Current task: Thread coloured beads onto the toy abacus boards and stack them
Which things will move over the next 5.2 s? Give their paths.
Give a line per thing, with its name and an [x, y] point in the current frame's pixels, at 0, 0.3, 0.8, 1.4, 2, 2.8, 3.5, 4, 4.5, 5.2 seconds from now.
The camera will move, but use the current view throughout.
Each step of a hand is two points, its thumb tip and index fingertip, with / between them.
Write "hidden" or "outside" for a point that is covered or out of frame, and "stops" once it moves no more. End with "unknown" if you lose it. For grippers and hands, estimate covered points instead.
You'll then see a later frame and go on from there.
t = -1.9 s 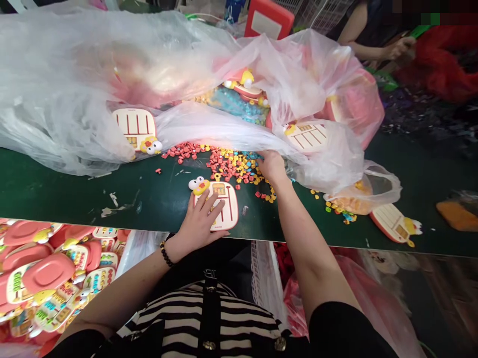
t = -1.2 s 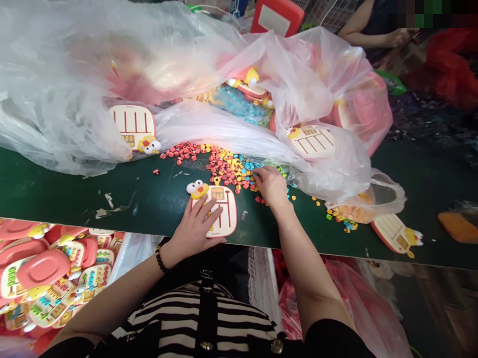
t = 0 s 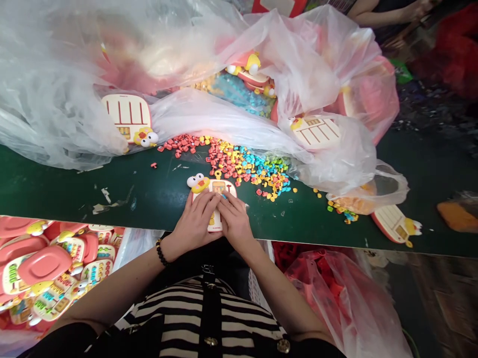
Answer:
small blue bead: [223, 197] hidden hidden hidden hidden hidden [223, 222] stops
left hand: [222, 226]/[219, 196] [228, 232]/[231, 197] [229, 231]/[229, 205] [230, 229]/[229, 207] [229, 229]/[228, 207] [231, 230]/[230, 199] [231, 228]/[223, 200] [229, 228]/[228, 198] [233, 232]/[229, 200] [231, 226]/[230, 196]
right hand: [220, 211]/[208, 201] [258, 172]/[251, 169] [232, 184]/[224, 185] [231, 188]/[221, 187] [232, 186]/[226, 181] [244, 163]/[239, 160] [230, 194]/[224, 184] [248, 186]/[240, 181] [236, 183]/[231, 181] [230, 208]/[218, 197]

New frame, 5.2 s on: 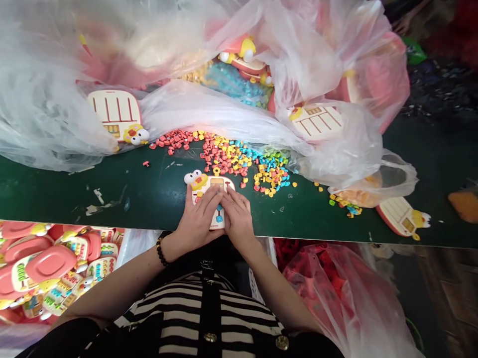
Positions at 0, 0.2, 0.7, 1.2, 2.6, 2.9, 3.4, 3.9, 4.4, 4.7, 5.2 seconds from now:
small green bead: hidden hidden hidden hidden hidden hidden hidden [229, 187] [228, 191] [227, 194] [225, 198]
left hand: [227, 223]/[224, 192] [227, 223]/[220, 190] [226, 227]/[227, 204] stops
right hand: [226, 205]/[213, 193] [226, 205]/[213, 193] [245, 181]/[247, 177] [261, 183]/[257, 183] [267, 161]/[259, 160] [271, 158]/[265, 155] [225, 182]/[221, 185] [231, 186]/[226, 173] [224, 178]/[224, 181] [224, 177]/[222, 180] [222, 169]/[216, 168]

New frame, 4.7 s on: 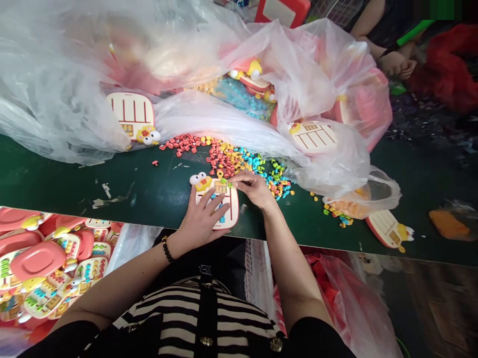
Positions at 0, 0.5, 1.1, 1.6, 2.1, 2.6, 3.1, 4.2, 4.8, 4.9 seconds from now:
small green bead: [232, 208] [231, 220] stops
small green bead: [223, 181] [224, 177] [226, 183] [228, 189] [229, 189] [231, 213] stops
right hand: [229, 180]/[226, 184] [226, 173]/[220, 171] [227, 178]/[221, 179] [229, 185]/[223, 185] [229, 186]/[226, 187] [263, 161]/[259, 155] [229, 187]/[221, 182] [232, 183]/[225, 182] [275, 187]/[267, 184] [281, 191]/[276, 188]

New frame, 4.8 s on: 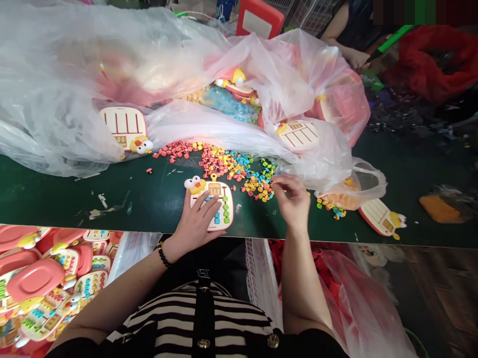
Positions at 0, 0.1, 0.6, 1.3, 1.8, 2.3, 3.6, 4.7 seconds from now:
cream and pink duck abacus board: [211, 205] [211, 205] [211, 204] [211, 205] [212, 204] [212, 204] [17, 285] hidden
small yellow bead: hidden hidden [263, 200] [251, 197] [226, 185] hidden hidden hidden
left hand: [224, 228]/[221, 205] [224, 228]/[221, 204] [224, 227]/[221, 205] [224, 227]/[222, 205] [224, 227]/[222, 205] [224, 228]/[224, 207] [44, 269]/outside [231, 95]/[234, 96]
right hand: [265, 185]/[257, 182] [271, 188]/[267, 186] [264, 201]/[260, 199] [254, 195]/[253, 195] [228, 184]/[224, 183] [226, 186]/[219, 183] [257, 214]/[252, 209] [260, 214]/[253, 207]

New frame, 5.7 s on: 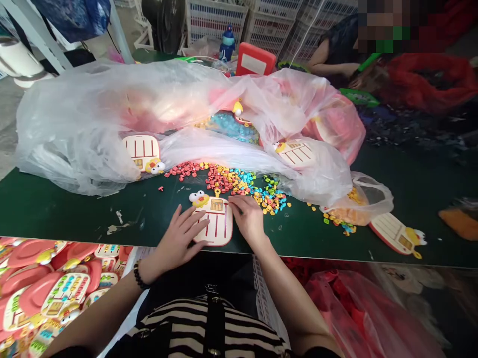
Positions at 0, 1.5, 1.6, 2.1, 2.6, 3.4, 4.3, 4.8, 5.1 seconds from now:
cream and pink duck abacus board: [211, 220] [220, 226] [220, 226] [218, 224] [218, 222] [215, 224] [215, 223] [219, 223] [220, 223]
left hand: [194, 232]/[206, 224] [238, 259]/[232, 222] [235, 260]/[228, 221] [225, 256]/[219, 218] [226, 254]/[213, 215] [223, 252]/[210, 230] [221, 248]/[212, 230] [216, 247]/[215, 230] [225, 254]/[220, 221]
right hand: [235, 200]/[230, 198] [247, 206]/[241, 201] [239, 205]/[233, 203] [228, 206]/[223, 207] [228, 209]/[224, 206] [230, 206]/[226, 204] [228, 217]/[225, 204] [219, 230]/[211, 213] [259, 213]/[256, 208]

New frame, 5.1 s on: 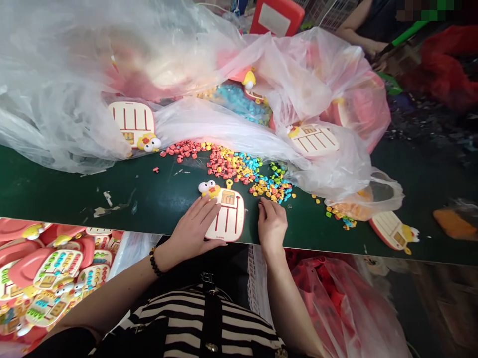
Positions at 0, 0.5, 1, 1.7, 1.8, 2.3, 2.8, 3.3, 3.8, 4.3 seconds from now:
left hand: [225, 243]/[222, 209] [226, 241]/[223, 214] [221, 239]/[221, 222] [228, 243]/[227, 205] [228, 243]/[225, 205] [229, 242]/[220, 202] [224, 247]/[215, 203] [222, 242]/[215, 218] [223, 241]/[220, 207] [225, 242]/[218, 205]
right hand: [264, 203]/[260, 197] [233, 210]/[230, 196] [221, 224]/[215, 204] [239, 194]/[234, 190] [237, 193]/[231, 189] [249, 189]/[241, 185] [236, 194]/[230, 191] [234, 208]/[226, 196] [251, 182]/[244, 178] [230, 189]/[225, 185]

